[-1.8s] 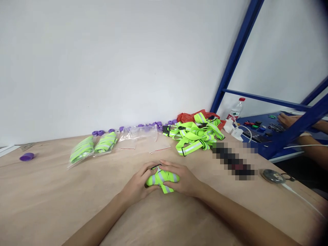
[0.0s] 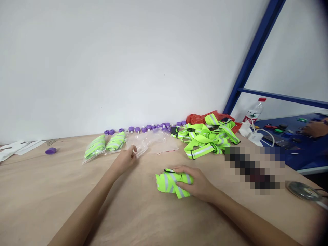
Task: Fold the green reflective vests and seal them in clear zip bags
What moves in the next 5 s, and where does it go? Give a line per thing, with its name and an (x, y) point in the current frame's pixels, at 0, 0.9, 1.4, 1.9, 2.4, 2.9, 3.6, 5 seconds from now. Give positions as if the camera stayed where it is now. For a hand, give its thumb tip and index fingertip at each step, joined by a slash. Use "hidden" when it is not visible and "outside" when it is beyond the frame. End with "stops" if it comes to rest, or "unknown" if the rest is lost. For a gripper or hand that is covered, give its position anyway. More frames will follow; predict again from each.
folded green reflective vest: (174, 182) (174, 183) (174, 183) (175, 183) (177, 179) (177, 178) (177, 173) (178, 170)
clear zip bag: (136, 144) (135, 144) (145, 150) (141, 150) (153, 150) (156, 151) (161, 151) (165, 148)
left hand: (133, 155)/(137, 154) (130, 156)/(139, 158) (145, 167)/(156, 161) (145, 164)/(150, 154) (151, 169)/(162, 157) (154, 173)/(164, 157) (169, 185)/(178, 166) (170, 163)/(168, 157)
right hand: (177, 183)/(173, 173) (177, 182)/(173, 173) (178, 184)/(173, 173) (178, 184)/(173, 172) (178, 177)/(175, 167) (178, 175)/(175, 166) (176, 169)/(177, 162) (179, 166)/(179, 153)

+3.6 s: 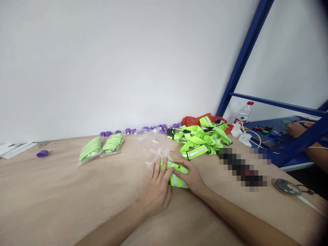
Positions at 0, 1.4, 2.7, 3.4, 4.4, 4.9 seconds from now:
clear zip bag: (157, 152) (162, 148) (161, 149) (154, 147) (153, 148) (149, 147)
left hand: (166, 185)/(174, 166) (166, 163)/(165, 158) (164, 161)/(167, 160) (158, 157)/(161, 156) (162, 162)/(165, 157) (160, 160)/(163, 155)
right hand: (173, 169)/(173, 162) (175, 166)/(175, 154) (175, 168)/(175, 160) (175, 169)/(174, 158) (175, 168)/(174, 162) (175, 168)/(174, 163)

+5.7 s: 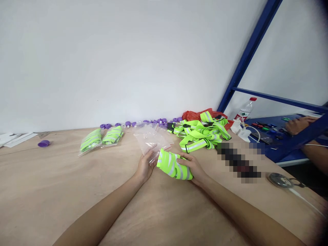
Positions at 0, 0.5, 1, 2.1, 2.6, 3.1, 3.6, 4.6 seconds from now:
folded green reflective vest: (174, 165) (177, 166) (174, 166) (172, 163) (176, 161) (173, 166) (168, 168) (169, 173)
clear zip bag: (152, 142) (153, 142) (155, 141) (155, 142) (152, 140) (151, 142) (154, 145) (163, 151)
left hand: (154, 149)/(156, 145) (156, 152)/(157, 145) (161, 155)/(163, 147) (166, 156)/(167, 150) (158, 151)/(158, 145) (157, 152)/(157, 144) (158, 151)/(158, 147) (161, 151)/(162, 165)
right hand: (176, 159)/(174, 156) (177, 158)/(178, 159) (175, 159)/(175, 158) (175, 157)/(174, 154) (178, 159)/(175, 154) (173, 169)/(164, 165) (173, 172)/(163, 166) (174, 176)/(168, 168)

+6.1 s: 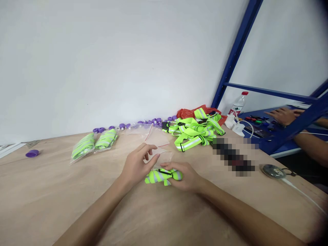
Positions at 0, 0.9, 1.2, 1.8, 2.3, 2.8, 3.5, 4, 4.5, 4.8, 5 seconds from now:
folded green reflective vest: (164, 176) (165, 174) (161, 179) (165, 175) (167, 169) (170, 168) (166, 167) (166, 168) (166, 168) (163, 163) (162, 162)
clear zip bag: (157, 156) (153, 151) (150, 153) (137, 143) (134, 141) (142, 145) (149, 153) (151, 156) (150, 156) (146, 153) (144, 152)
right hand: (170, 179)/(163, 171) (170, 177)/(166, 170) (167, 182)/(163, 174) (169, 171)/(167, 166) (170, 163)/(168, 160) (172, 163)/(169, 159) (170, 162)/(166, 160) (170, 162)/(169, 160) (170, 161)/(170, 161) (175, 159)/(169, 154) (172, 160)/(168, 152)

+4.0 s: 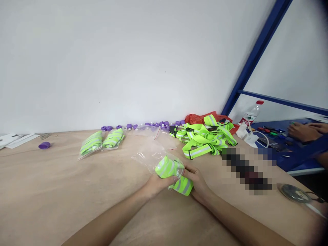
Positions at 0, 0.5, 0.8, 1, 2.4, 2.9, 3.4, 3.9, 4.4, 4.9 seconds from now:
folded green reflective vest: (174, 175) (174, 175) (171, 169) (170, 168) (164, 163) stops
clear zip bag: (159, 161) (158, 161) (153, 157) (151, 156) (157, 155) (156, 153) (156, 153) (158, 154) stops
left hand: (178, 177)/(176, 170) (177, 177)/(175, 169) (172, 170)/(173, 164) (171, 168)/(170, 162) (173, 172)/(172, 162) (168, 168)/(169, 160) (169, 167)/(168, 161) (170, 168)/(170, 163) (171, 170)/(170, 163) (162, 158)/(171, 161)
right hand: (179, 169)/(177, 167) (179, 169)/(178, 168) (185, 167)/(177, 160) (181, 168)/(176, 158) (174, 175)/(173, 166) (174, 171)/(172, 162) (171, 178)/(171, 160) (173, 175)/(172, 161) (172, 175)/(172, 163) (173, 172)/(173, 162)

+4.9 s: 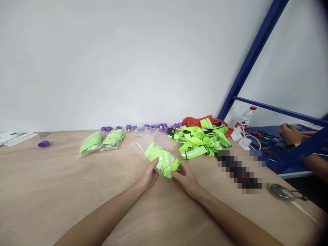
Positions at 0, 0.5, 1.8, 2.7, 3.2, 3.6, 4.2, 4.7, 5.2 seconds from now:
folded green reflective vest: (162, 161) (164, 159) (162, 157) (159, 155) (159, 156) (160, 155) (166, 158) (169, 159) (170, 156)
clear zip bag: (157, 154) (160, 155) (160, 156) (160, 155) (160, 156) (161, 156) (167, 160) (169, 161) (170, 158)
left hand: (160, 157)/(168, 160) (167, 165)/(172, 166) (174, 172)/(172, 162) (175, 173)/(172, 163) (175, 174)/(173, 166) (173, 174)/(172, 167) (175, 181)/(174, 178) (174, 184)/(175, 168) (175, 176)/(176, 169)
right hand: (170, 171)/(170, 162) (170, 169)/(172, 163) (175, 167)/(172, 164) (175, 175)/(171, 169) (173, 175)/(171, 171) (176, 165)/(176, 178) (179, 171)/(171, 174) (173, 173)/(170, 171) (173, 170)/(171, 167)

